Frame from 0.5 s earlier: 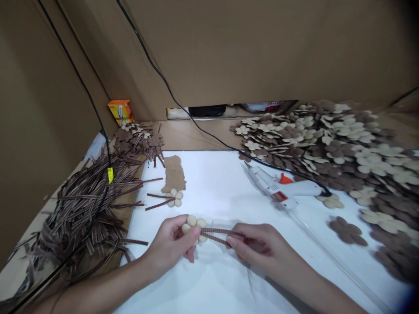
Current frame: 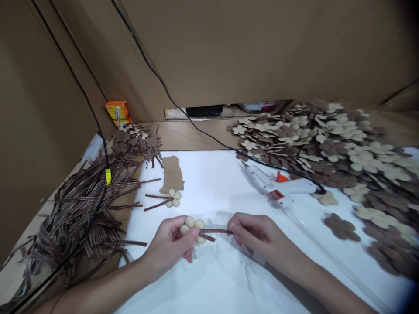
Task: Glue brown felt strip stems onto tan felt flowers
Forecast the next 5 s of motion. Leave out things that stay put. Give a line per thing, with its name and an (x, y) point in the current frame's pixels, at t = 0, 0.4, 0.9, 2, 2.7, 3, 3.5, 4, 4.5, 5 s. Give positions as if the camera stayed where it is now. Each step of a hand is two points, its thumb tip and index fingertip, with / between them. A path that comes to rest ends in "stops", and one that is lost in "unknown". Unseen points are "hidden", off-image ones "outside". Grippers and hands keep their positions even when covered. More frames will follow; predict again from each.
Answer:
tan felt flower with brown stem attached: (195, 229) (195, 230) (189, 229) (191, 224) (188, 228) (182, 233) (173, 183) (130, 153) hidden hidden
left hand: (200, 225)/(196, 240) (201, 227)/(197, 242) (192, 225)/(189, 239) (191, 223)/(189, 239) (185, 222)/(195, 217) (180, 224)/(187, 221) (169, 180)/(172, 175) (134, 156)/(134, 150) (159, 194)/(164, 190) (178, 209)/(174, 219)
right hand: (228, 223)/(238, 241) (226, 221)/(236, 234) (230, 210)/(228, 222) (227, 214)/(225, 224) (228, 215)/(224, 227) (227, 217)/(223, 227) (229, 222)/(226, 232) (381, 194)/(366, 182) (334, 167)/(316, 160) outside/(395, 131)

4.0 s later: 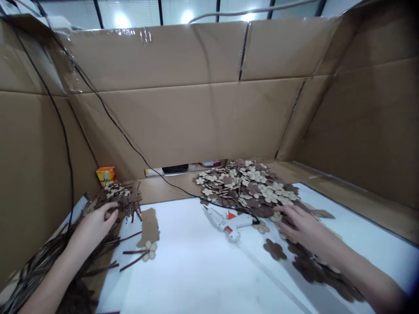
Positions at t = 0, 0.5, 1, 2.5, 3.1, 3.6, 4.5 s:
white hot glue gun: (228, 224) (228, 224) (228, 224) (228, 224) (228, 224) (221, 246) (200, 271)
left hand: (117, 212)/(118, 207) (136, 242)/(141, 240) (150, 254)/(148, 267) (145, 281)/(152, 270) outside/(183, 292) outside/(166, 275) (154, 312)/(166, 272)
right hand: (275, 219)/(270, 212) (255, 204)/(246, 201) (266, 177)/(265, 180) (251, 223)/(238, 215) (243, 224)/(229, 213) (215, 257)/(213, 256) (209, 271)/(201, 271)

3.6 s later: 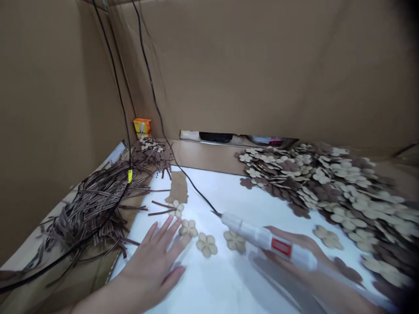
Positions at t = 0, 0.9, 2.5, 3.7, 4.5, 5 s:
white hot glue gun: (272, 242) (235, 255) (254, 215) (275, 223) stops
brown felt strip: hidden hidden hidden (139, 193) (175, 219) (176, 219)
left hand: (177, 264)/(192, 237) (176, 261)/(193, 235) (175, 261)/(190, 237) (135, 189)/(133, 203) (180, 223)/(177, 230) (179, 218)/(174, 231)
right hand: (257, 248)/(251, 244) (240, 254)/(229, 249) (271, 216)/(252, 203) unknown

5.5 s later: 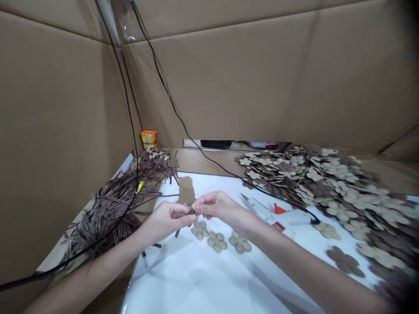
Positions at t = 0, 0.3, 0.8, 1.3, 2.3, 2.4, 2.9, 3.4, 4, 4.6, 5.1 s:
brown felt strip: (191, 214) (189, 214) (190, 217) (192, 215) (199, 211) (201, 212) (195, 215) (196, 216) (196, 221) (198, 232) (198, 230)
left hand: (196, 217)/(192, 227) (196, 214)/(195, 225) (198, 220)/(199, 229) (197, 220)/(202, 231) (185, 204)/(193, 211) (185, 205)/(193, 212) (194, 212)/(203, 217) (202, 219)/(207, 232) (202, 215)/(203, 227) (199, 228)/(194, 241) (198, 231)/(193, 245)
right hand: (191, 208)/(193, 212) (190, 205)/(190, 212) (192, 207)/(192, 215) (192, 202)/(193, 210) (200, 200)/(200, 207) (201, 201)/(202, 208) (196, 204)/(197, 212) (196, 205)/(196, 211) (194, 209)/(198, 218) (205, 227)/(204, 234) (207, 226)/(206, 233)

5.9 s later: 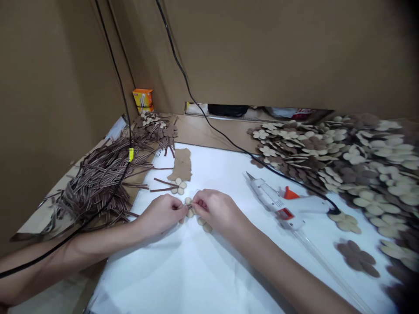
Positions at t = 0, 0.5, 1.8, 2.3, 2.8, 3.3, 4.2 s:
brown felt strip: (189, 208) (189, 209) (189, 209) (189, 209) (187, 211) (187, 211) (186, 217)
right hand: (199, 204)/(196, 211) (200, 206)/(197, 212) (199, 209)/(200, 213) (199, 204)/(201, 210) (196, 209)/(194, 209) (192, 207)/(191, 194) (194, 203)/(192, 188)

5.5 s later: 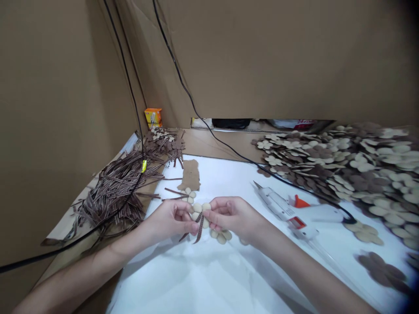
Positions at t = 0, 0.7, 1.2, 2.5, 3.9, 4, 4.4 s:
tan felt flower: (200, 214) (202, 213) (198, 205) (199, 217) (201, 220) stops
brown felt strip: (199, 227) (198, 227) (197, 221) (201, 236) stops
left hand: (205, 228)/(196, 225) (204, 219)/(203, 220) (199, 211)/(196, 213) (200, 223)/(197, 226) (204, 224)/(202, 225) stops
right hand: (200, 214)/(208, 219) (203, 216)/(204, 218) (198, 211)/(202, 210) (198, 225)/(204, 222) stops

